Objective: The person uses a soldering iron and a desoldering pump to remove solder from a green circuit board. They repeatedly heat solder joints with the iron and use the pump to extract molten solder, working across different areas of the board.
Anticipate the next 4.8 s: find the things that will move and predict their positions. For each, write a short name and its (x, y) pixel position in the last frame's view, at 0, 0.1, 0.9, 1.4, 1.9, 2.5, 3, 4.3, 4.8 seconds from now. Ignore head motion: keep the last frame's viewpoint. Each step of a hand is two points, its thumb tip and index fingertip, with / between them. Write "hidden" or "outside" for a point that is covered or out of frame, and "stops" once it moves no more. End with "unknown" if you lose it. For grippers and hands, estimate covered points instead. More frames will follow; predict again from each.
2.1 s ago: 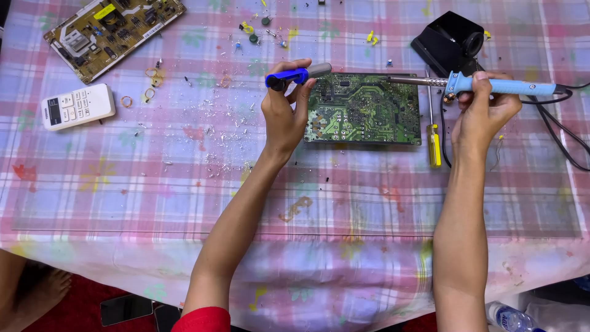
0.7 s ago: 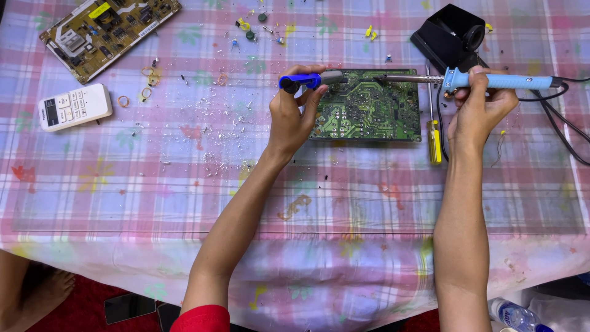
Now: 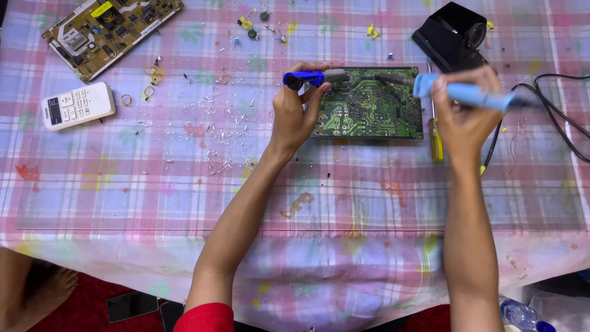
light blue soldering iron: (447, 90) (429, 121) (391, 140) (388, 142) (402, 139) (413, 137) (477, 122) (514, 126) (472, 115)
blue and grey desoldering pump: (314, 77) (313, 78) (313, 78) (313, 79) (314, 80) (315, 79) (289, 68) (268, 59) (322, 85)
green circuit board: (366, 103) (366, 103) (366, 103) (366, 103) (366, 103) (366, 103) (366, 103) (362, 115) (364, 115)
left hand: (327, 86)/(316, 69) (326, 85)/(315, 70) (326, 87)/(315, 69) (326, 87)/(315, 68) (326, 86)/(314, 70) (327, 86)/(319, 70) (303, 74)/(291, 56) (284, 66)/(270, 44) (331, 93)/(323, 68)
right hand: (441, 74)/(443, 86) (422, 106)/(426, 114) (382, 137)/(388, 135) (377, 139)/(382, 135) (392, 134)/(398, 133) (404, 128)/(410, 128) (476, 111)/(479, 113) (529, 120)/(528, 125) (475, 105)/(472, 110)

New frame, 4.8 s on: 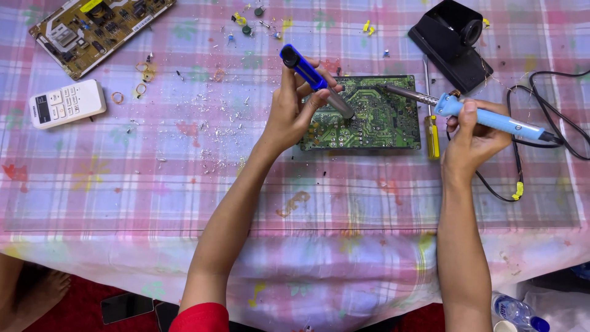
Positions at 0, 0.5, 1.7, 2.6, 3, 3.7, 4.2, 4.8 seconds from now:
light blue soldering iron: (468, 113) (462, 111) (443, 128) (404, 146) (415, 146) (454, 121) (448, 121) (445, 123)
blue and grey desoldering pump: (316, 81) (316, 81) (318, 82) (318, 81) (317, 81) (316, 80) (317, 81) (266, 72)
left hand: (326, 90)/(318, 64) (327, 90)/(318, 65) (330, 92)/(320, 68) (328, 91)/(319, 67) (328, 92)/(320, 67) (328, 90)/(319, 65) (330, 92)/(318, 67) (276, 69)/(269, 56)
right hand: (471, 101)/(468, 107) (465, 100)/(462, 106) (445, 116)/(446, 123) (396, 137)/(403, 138) (406, 138)/(413, 137) (460, 110)/(459, 120) (453, 111)/(451, 117) (450, 112)/(450, 117)

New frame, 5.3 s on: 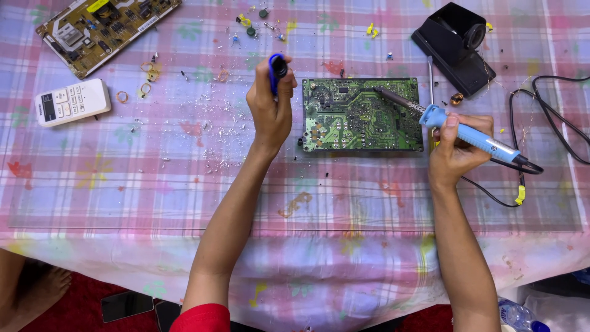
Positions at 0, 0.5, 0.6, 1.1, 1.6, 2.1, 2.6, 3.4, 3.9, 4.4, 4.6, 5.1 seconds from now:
blue and grey desoldering pump: (276, 74) (259, 77) (258, 76) (268, 66) (312, 78) (311, 84) stops
left hand: (285, 74)/(288, 63) (253, 88)/(274, 99) (255, 78)/(275, 102) (271, 79)/(252, 86) (324, 84)/(317, 55) (328, 91)/(312, 76) (326, 91)/(313, 76) (331, 94)/(319, 81) stops

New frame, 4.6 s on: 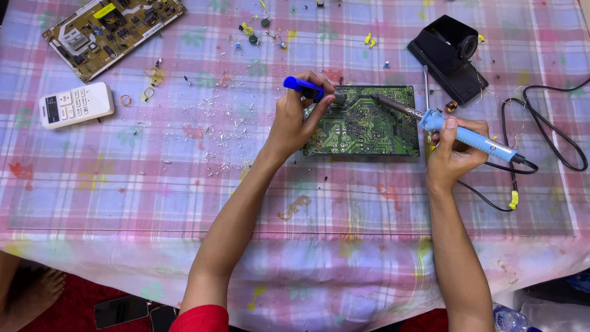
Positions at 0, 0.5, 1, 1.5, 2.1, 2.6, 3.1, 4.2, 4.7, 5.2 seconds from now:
light blue soldering iron: (448, 129) (448, 129) (449, 129) (467, 129) (471, 129) (456, 127) (455, 127) (455, 126) (446, 44) (437, 41)
blue and grey desoldering pump: (314, 91) (315, 91) (315, 91) (348, 89) (381, 59) (320, 89) (331, 96) (328, 94) stops
left hand: (331, 98)/(321, 87) (331, 99)/(321, 85) (333, 100)/(321, 86) (358, 97)/(353, 80) (392, 70)/(392, 49) (335, 93)/(327, 82) (343, 105)/(335, 88) (343, 103)/(335, 88) stops
right hand: (453, 120)/(452, 124) (454, 119)/(453, 124) (453, 119)/(452, 124) (475, 120)/(472, 125) (477, 119)/(473, 124) (463, 114)/(461, 120) (461, 117)/(459, 121) (462, 116)/(459, 122) (435, 34)/(436, 43) (422, 33)/(426, 40)

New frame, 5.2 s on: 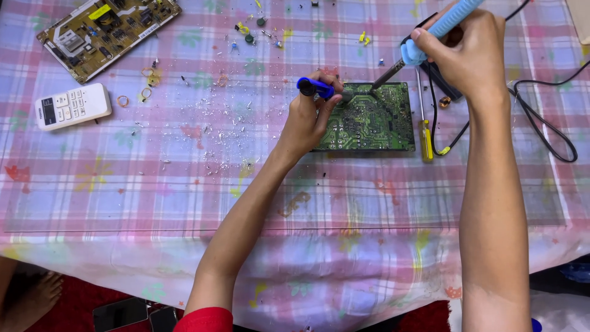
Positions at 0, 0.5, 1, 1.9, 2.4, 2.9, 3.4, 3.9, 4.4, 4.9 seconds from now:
light blue soldering iron: (431, 37) (460, 106) (455, 114) (458, 114) (444, 54) (439, 43) (469, 82) (466, 94) (464, 96) (458, 87)
right hand: (416, 30)/(421, 37) (465, 94)/(464, 103) (460, 103)/(458, 110) (463, 105)/(459, 112) (431, 43)/(437, 54) (422, 42)/(431, 40) (472, 66)/(473, 78) (473, 80)/(471, 91) (471, 81)/(469, 93) (454, 72)/(459, 81)

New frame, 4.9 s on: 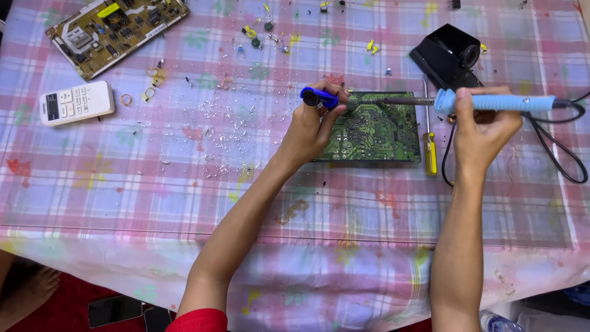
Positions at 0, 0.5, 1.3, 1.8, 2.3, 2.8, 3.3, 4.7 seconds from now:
light blue soldering iron: (466, 102) (446, 60) (494, 100) (495, 109) (489, 109) (476, 111) (472, 112) (451, 57)
blue and grey desoldering pump: (328, 100) (332, 105) (345, 115) (315, 96) (288, 77) (304, 89) (322, 100) (323, 102)
left hand: (341, 108)/(337, 96) (345, 113)/(341, 100) (359, 127)/(355, 111) (335, 105)/(331, 92) (305, 88)/(294, 71) (321, 94)/(311, 78) (337, 109)/(329, 92) (339, 112)/(333, 98)
right hand: (463, 86)/(467, 96) (428, 54)/(434, 62) (502, 86)/(496, 94) (507, 97)/(501, 106) (501, 95)/(494, 103) (484, 98)/(480, 107) (481, 98)/(474, 107) (437, 47)/(440, 53)

